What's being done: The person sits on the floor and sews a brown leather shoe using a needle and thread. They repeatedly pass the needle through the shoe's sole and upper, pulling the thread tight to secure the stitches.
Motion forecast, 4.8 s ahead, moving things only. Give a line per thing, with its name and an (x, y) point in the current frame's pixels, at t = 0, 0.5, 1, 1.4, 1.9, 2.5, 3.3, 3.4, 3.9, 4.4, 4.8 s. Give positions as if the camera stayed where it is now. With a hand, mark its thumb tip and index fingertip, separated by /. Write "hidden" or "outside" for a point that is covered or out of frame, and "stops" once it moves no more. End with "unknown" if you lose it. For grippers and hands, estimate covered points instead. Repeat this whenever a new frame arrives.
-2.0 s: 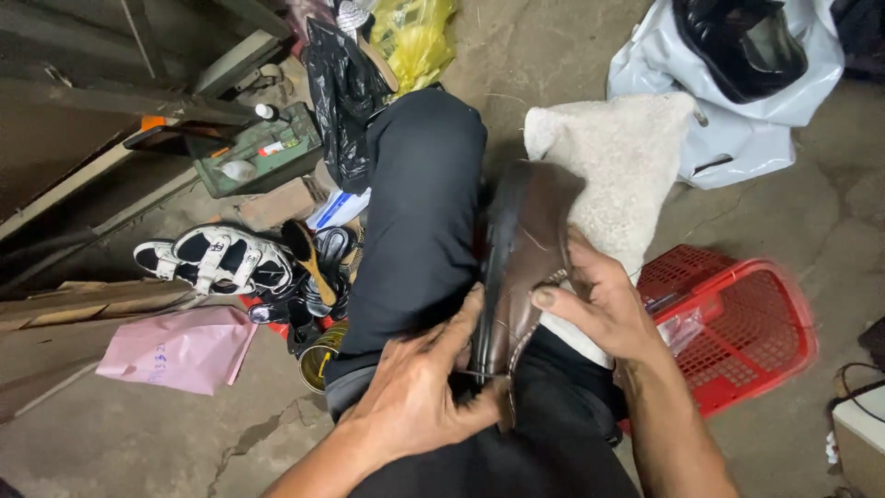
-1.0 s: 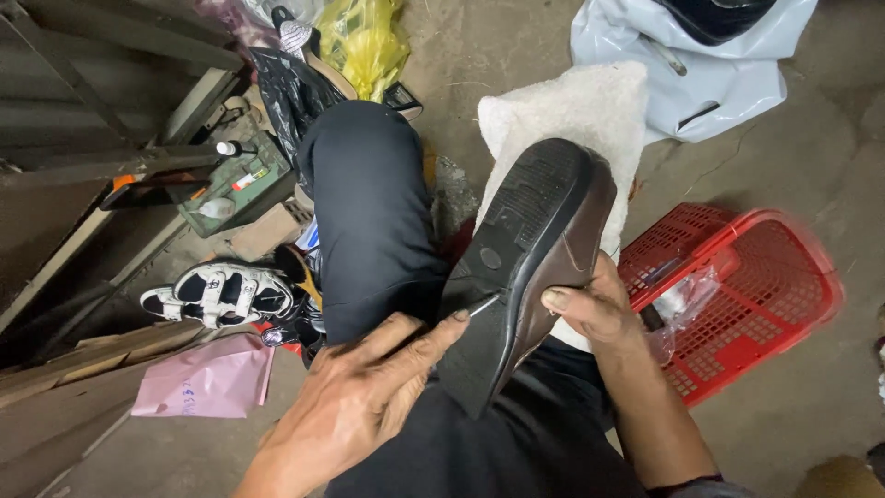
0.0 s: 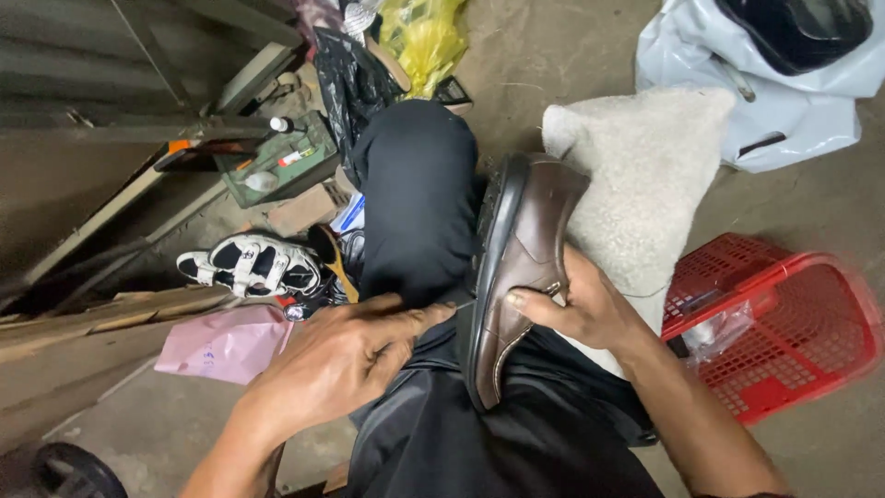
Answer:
brown leather shoe: (523, 270) (520, 246) (518, 237) (520, 242) (508, 258) (472, 277) (474, 262) (477, 263) (480, 263) (500, 278) (498, 277)
sewing awl needle: (462, 306) (471, 276) hidden hidden hidden hidden hidden hidden hidden hidden hidden
thin dark thread: hidden hidden hidden hidden hidden hidden (540, 257) (538, 256) (648, 246) (637, 247) (635, 246)
left hand: (412, 340)/(451, 315) (419, 297)/(465, 279) (431, 317)/(475, 282) (435, 281)/(438, 296) (432, 303)/(455, 296) (408, 311)/(430, 293) (410, 295)/(430, 279) (414, 294)/(435, 275) (416, 288)/(442, 279) (424, 299)/(453, 301) (423, 298)/(446, 310)
right hand: (511, 300)/(508, 278) (500, 300)/(502, 267) (503, 295)/(499, 265) (506, 299)/(499, 261) (494, 316)/(487, 283) (566, 247)/(568, 220) (613, 283)/(593, 281) (640, 269)/(611, 274) (507, 233)/(496, 232) (501, 284)/(484, 271) (493, 291)/(491, 290)

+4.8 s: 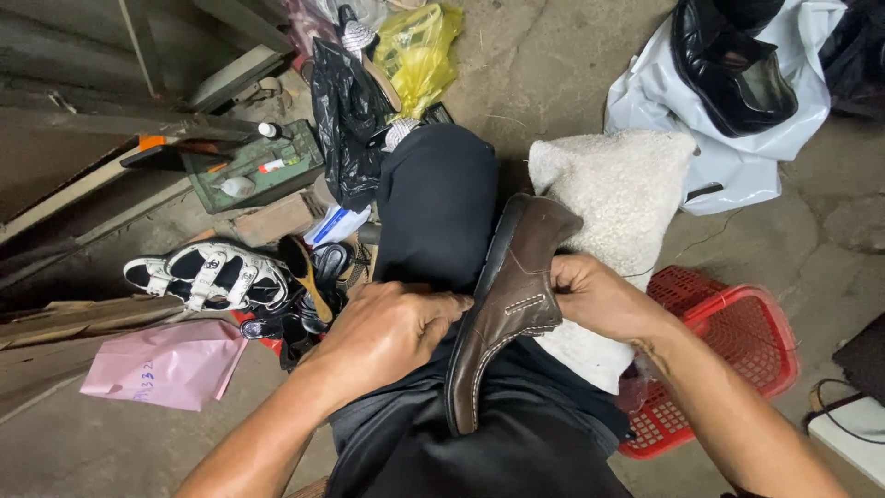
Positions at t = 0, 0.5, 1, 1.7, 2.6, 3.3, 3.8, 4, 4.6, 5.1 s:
brown leather shoe: (509, 297) (512, 301) (510, 295) (513, 292) (504, 291) (511, 300) (541, 305) (548, 312) (525, 299) (526, 292)
sewing awl needle: hidden hidden hidden (448, 308) (385, 320) (418, 343) (442, 359) (479, 348) hidden hidden
thin dark thread: (636, 274) (637, 274) (637, 270) hidden (434, 298) (423, 359) (480, 311) (500, 303) (459, 311) (452, 322)
left hand: (439, 316)/(459, 328) (452, 316)/(462, 329) (449, 319)/(461, 318) (462, 338)/(419, 320) (410, 324)/(408, 315) (396, 381)/(354, 412) (417, 344)/(432, 310) (454, 332)/(470, 282) (301, 368)/(310, 362) (227, 382)/(220, 376)
right hand: (503, 311)/(500, 310) (505, 317)/(504, 314) (527, 316)/(510, 296) (546, 290)/(555, 304) (575, 268)/(557, 262) (526, 278)/(521, 287) (575, 293)/(556, 277) (591, 296)/(571, 283) (549, 283)/(541, 294) (547, 284)/(553, 304)

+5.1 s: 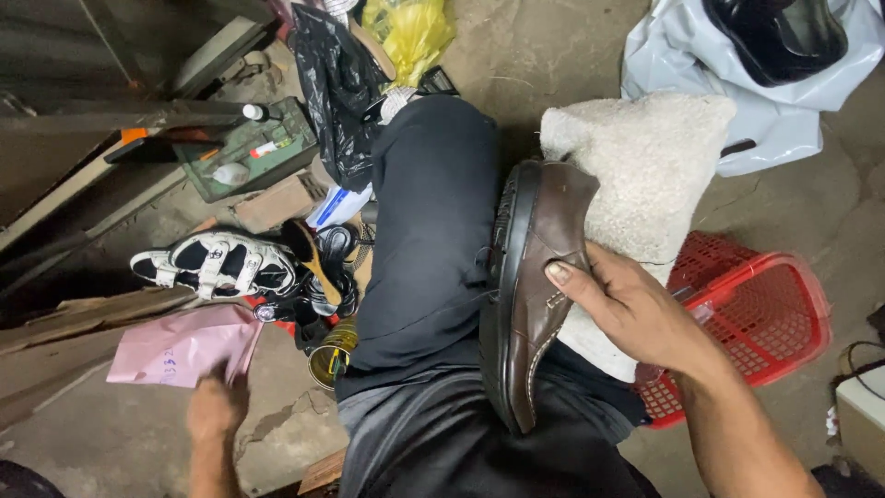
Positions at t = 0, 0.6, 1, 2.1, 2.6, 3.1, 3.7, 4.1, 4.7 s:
brown leather shoe: (534, 281) (530, 278) (530, 278) (530, 278) (531, 296) (553, 305) (568, 270) (571, 271) (572, 288)
sewing awl needle: hidden (465, 313) (410, 313) (289, 311) (311, 293) (504, 360) (519, 353) (527, 358) (559, 378)
thin dark thread: (463, 297) (617, 257) (628, 261) (627, 257) (653, 253) stops
left hand: (241, 368)/(235, 362) (441, 337)/(462, 313) (452, 332)/(477, 310) (302, 327)/(284, 307) (317, 341)/(314, 324) (440, 410)/(473, 367) (442, 401)/(489, 358) (457, 406)/(502, 363) (485, 428)/(536, 389)
right hand: (557, 274)/(564, 293) (662, 261)/(672, 269) outside/(883, 214) (722, 225)/(712, 213) (536, 302)/(546, 322) (570, 353)/(560, 326) (573, 337)/(566, 318) (573, 337)/(567, 316) (603, 348)/(589, 323)

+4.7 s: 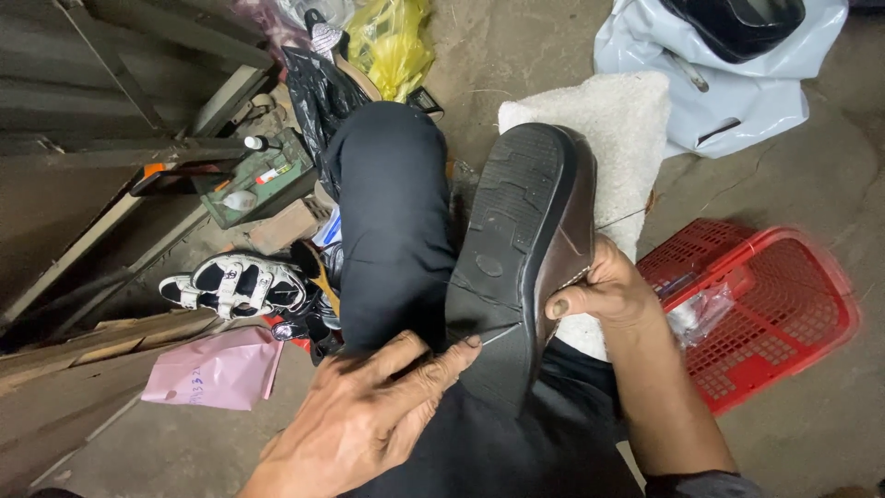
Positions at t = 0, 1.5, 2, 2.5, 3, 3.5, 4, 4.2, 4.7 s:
brown leather shoe: (523, 260) (487, 243) (488, 236) (474, 246) (449, 261) (453, 258) (489, 268) stops
sewing awl needle: (495, 336) hidden hidden hidden (394, 294) (399, 291) hidden hidden hidden
thin dark thread: (622, 217) (622, 217) (622, 217) (527, 242) (534, 248) (618, 203) (603, 212) (598, 211) (589, 211)
left hand: (428, 388)/(471, 345) (393, 307)/(440, 284) (406, 324)/(448, 286) (382, 303)/(418, 279) (368, 313)/(393, 292) (374, 314)/(396, 289) (393, 321)/(423, 295) (379, 322)/(425, 293) (383, 324)/(411, 324)
right hand: (549, 311)/(533, 287) (468, 289)/(467, 275) (465, 286)/(465, 269) (536, 231)/(514, 206) (574, 249)/(559, 248) (498, 229)/(483, 225) (488, 280)/(476, 288) (485, 283)/(474, 292) (477, 288)/(464, 292)

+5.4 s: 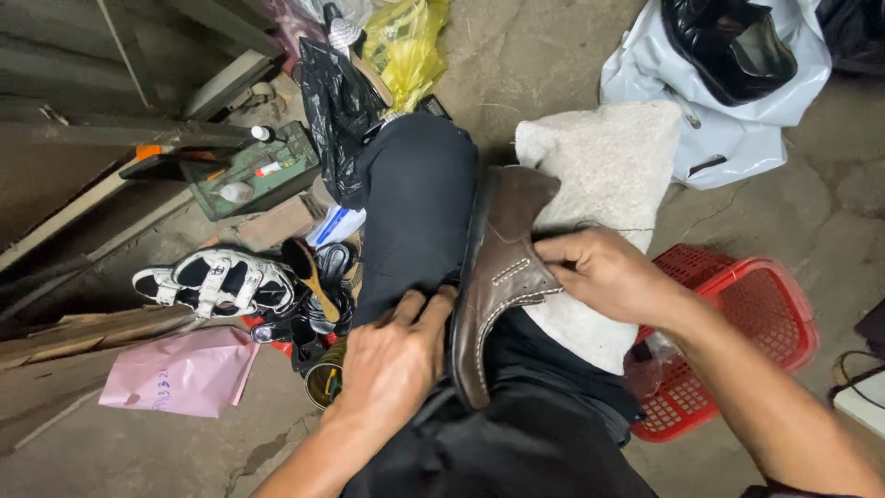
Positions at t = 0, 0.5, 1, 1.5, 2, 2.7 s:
brown leather shoe: (501, 274) (505, 276) (501, 271) (501, 271) (505, 271) (525, 285)
sewing awl needle: hidden (445, 302) (346, 320) (365, 324) (390, 332) (427, 344)
thin dark thread: (615, 230) (612, 230) (620, 229) (614, 231) (611, 236) (452, 301)
left hand: (440, 328)/(445, 292) (457, 329)/(450, 307) (372, 339)/(329, 339) (406, 321)/(410, 300) (428, 336)/(394, 369) (402, 326)/(405, 285)
right hand: (545, 277)/(510, 277) (549, 283)/(533, 293) (533, 274)/(540, 282) (559, 245)/(550, 231) (504, 250)/(508, 270) (550, 271)/(539, 283)

